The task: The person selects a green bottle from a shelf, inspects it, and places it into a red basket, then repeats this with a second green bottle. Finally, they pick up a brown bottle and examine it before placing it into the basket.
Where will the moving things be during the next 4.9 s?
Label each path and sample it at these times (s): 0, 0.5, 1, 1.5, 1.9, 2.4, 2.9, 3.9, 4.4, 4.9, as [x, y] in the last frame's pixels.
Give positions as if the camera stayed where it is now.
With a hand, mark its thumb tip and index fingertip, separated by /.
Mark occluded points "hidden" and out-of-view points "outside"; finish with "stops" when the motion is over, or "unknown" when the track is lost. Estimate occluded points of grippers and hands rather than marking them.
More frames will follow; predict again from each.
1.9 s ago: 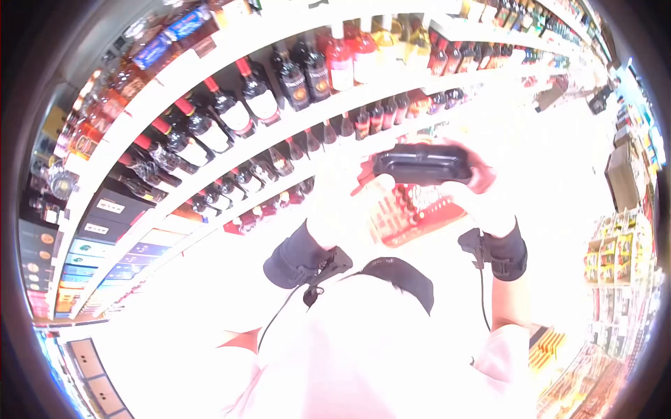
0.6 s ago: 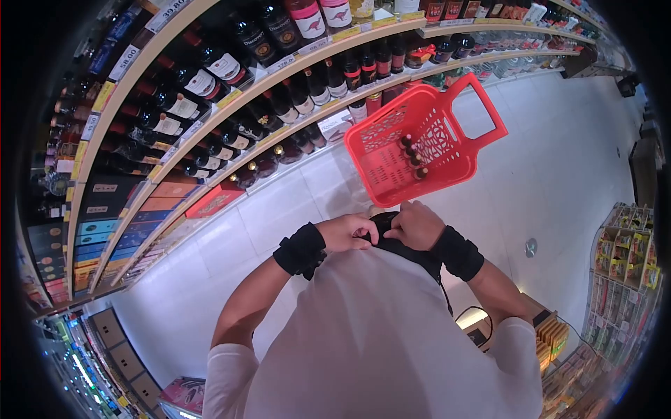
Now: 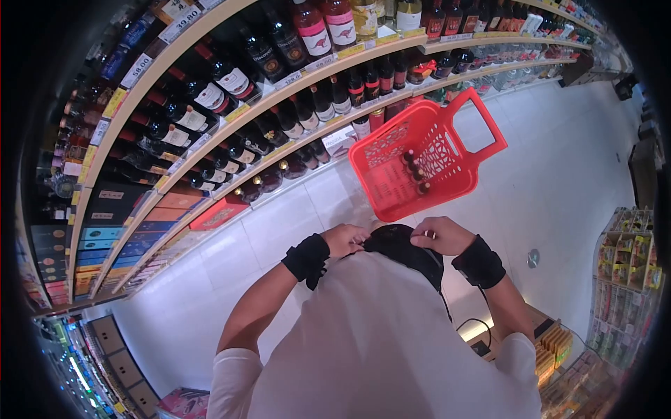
left hand: [364, 248]/[366, 241] [367, 231]/[362, 231] [407, 259]/[423, 236] [384, 260]/[402, 255] [380, 267]/[397, 257] [336, 200]/[331, 182] [312, 176]/[310, 179] [339, 178]/[340, 179] [351, 183]/[354, 184] [354, 193]/[351, 191]
right hand: [415, 245]/[418, 239] [428, 240]/[434, 238] [400, 161]/[394, 165] [371, 182]/[363, 191] [370, 186]/[365, 194] [350, 206]/[351, 211] [334, 273]/[321, 254] [359, 265]/[336, 255] [365, 264]/[338, 259] [378, 247]/[364, 230]

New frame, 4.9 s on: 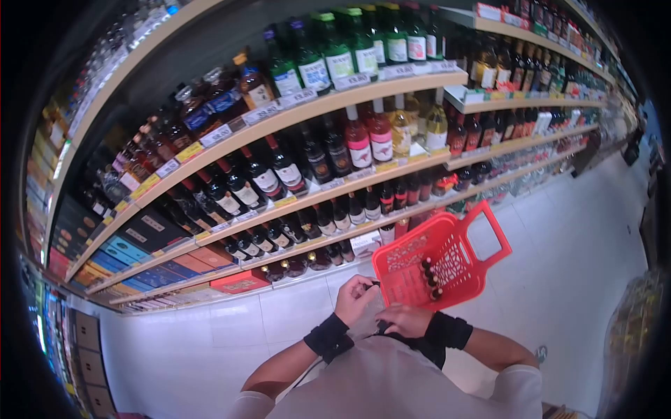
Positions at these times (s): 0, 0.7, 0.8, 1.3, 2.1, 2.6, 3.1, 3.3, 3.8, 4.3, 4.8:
left hand: [374, 288]/[372, 286] [404, 330]/[404, 329] [404, 328]/[405, 328] [401, 322]/[401, 324] [397, 311]/[401, 313] [400, 326]/[400, 327] [400, 332]/[397, 328] [398, 331]/[393, 323] [380, 333]/[377, 331] [402, 311]/[397, 319] [447, 375]/[445, 370]
right hand: [387, 332]/[377, 318] [411, 330]/[412, 323] [413, 331]/[413, 326] [414, 335]/[415, 319] [407, 332]/[412, 323] [423, 327]/[426, 318] [420, 332]/[421, 323] [411, 335]/[410, 331] [411, 331]/[410, 329] [440, 340]/[441, 336] [455, 334]/[443, 338]

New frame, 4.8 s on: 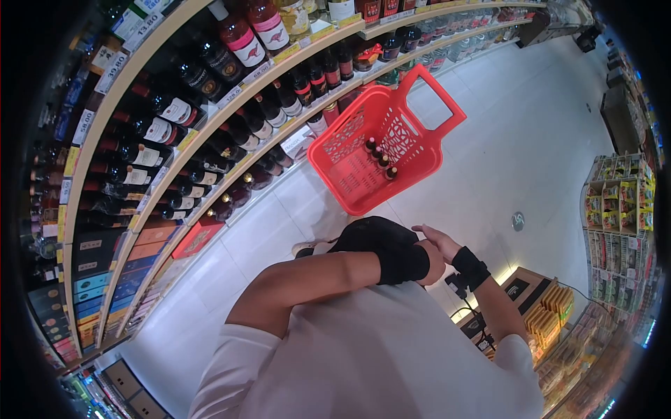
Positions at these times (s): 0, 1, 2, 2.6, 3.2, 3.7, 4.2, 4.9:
green soju bottle with light green cap: hidden outside outside outside outside outside outside [308, 83]
left hand: [428, 277]/[424, 270] [164, 192]/[179, 210] [115, 172]/[118, 156] [132, 179]/[139, 165] [120, 222]/[128, 203] [128, 214]/[146, 205] [169, 134]/[152, 131] [330, 126]/[289, 95]
right hand: [424, 225]/[412, 231] [335, 148]/[350, 152] [271, 57]/[280, 43] outside unknown

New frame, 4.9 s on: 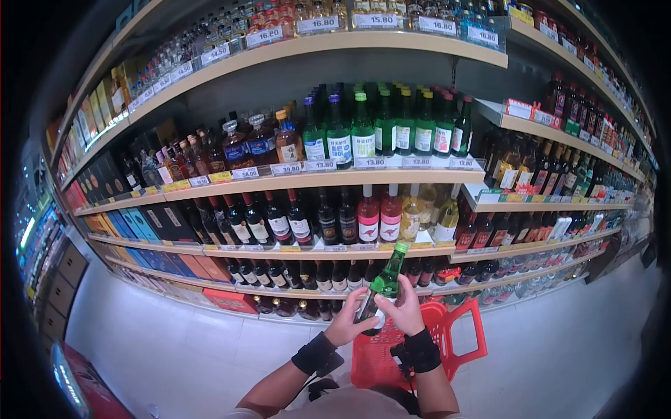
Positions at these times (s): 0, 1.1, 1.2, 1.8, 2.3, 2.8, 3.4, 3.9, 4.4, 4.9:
green soju bottle with light green cap: [382, 289] [317, 313] [316, 313] [308, 303] [302, 299] [309, 300] [339, 310] [346, 324] [354, 335] [348, 324]
left hand: [376, 321]/[367, 289] [290, 305]/[317, 317] [291, 304]/[320, 318] [284, 301]/[310, 310] [278, 307]/[297, 300] [305, 337]/[294, 298] [331, 348]/[322, 303] [340, 355]/[344, 321] [343, 359]/[354, 323] [326, 309]/[356, 330]
right hand: [378, 297]/[387, 276] [327, 308]/[328, 291] [319, 304]/[323, 290] [316, 298]/[319, 289] [309, 293]/[315, 280] [305, 297]/[322, 277] [341, 296]/[353, 281] [339, 315]/[350, 303] [359, 323]/[369, 316] [356, 287]/[373, 281]

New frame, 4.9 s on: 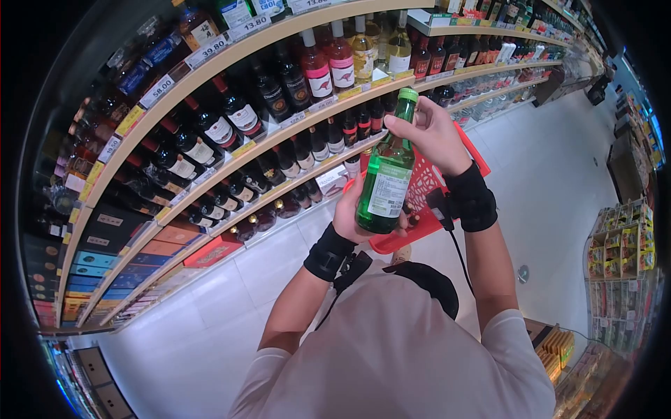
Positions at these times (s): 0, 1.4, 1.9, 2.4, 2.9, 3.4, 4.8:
green soju bottle with light green cap: [387, 176] [415, 157] [413, 180] [417, 205] [406, 219] stops
left hand: [352, 171]/[402, 177] [413, 164]/[407, 149] [410, 191]/[404, 172] [378, 207]/[376, 204] [383, 223]/[381, 222] [382, 230]/[381, 228] [337, 222]/[343, 216]
right hand: [390, 120]/[396, 110] [423, 117]/[419, 117] [430, 164]/[435, 164] [420, 202]/[427, 203] [406, 216]/[411, 221] [402, 216]/[409, 218] [424, 205]/[425, 201]

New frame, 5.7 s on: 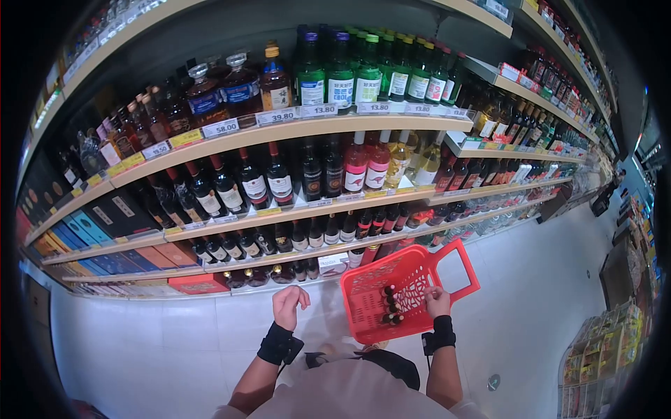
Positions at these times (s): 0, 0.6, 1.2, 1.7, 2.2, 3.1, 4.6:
green soju bottle with light green cap: [368, 80] [368, 80] [368, 80] [368, 80] [368, 80] [367, 76] [445, 196]
left hand: [295, 288]/[302, 305] [272, 291]/[288, 306] [319, 262]/[324, 283] [314, 213]/[314, 235] [280, 183]/[285, 198] [268, 198]/[261, 194] [440, 222]/[433, 199]
right hand: [427, 292]/[425, 292] [419, 281]/[418, 279] [440, 253]/[437, 254] [452, 190]/[449, 192] [428, 111]/[423, 114] [357, 62]/[380, 57] [464, 168]/[456, 168]

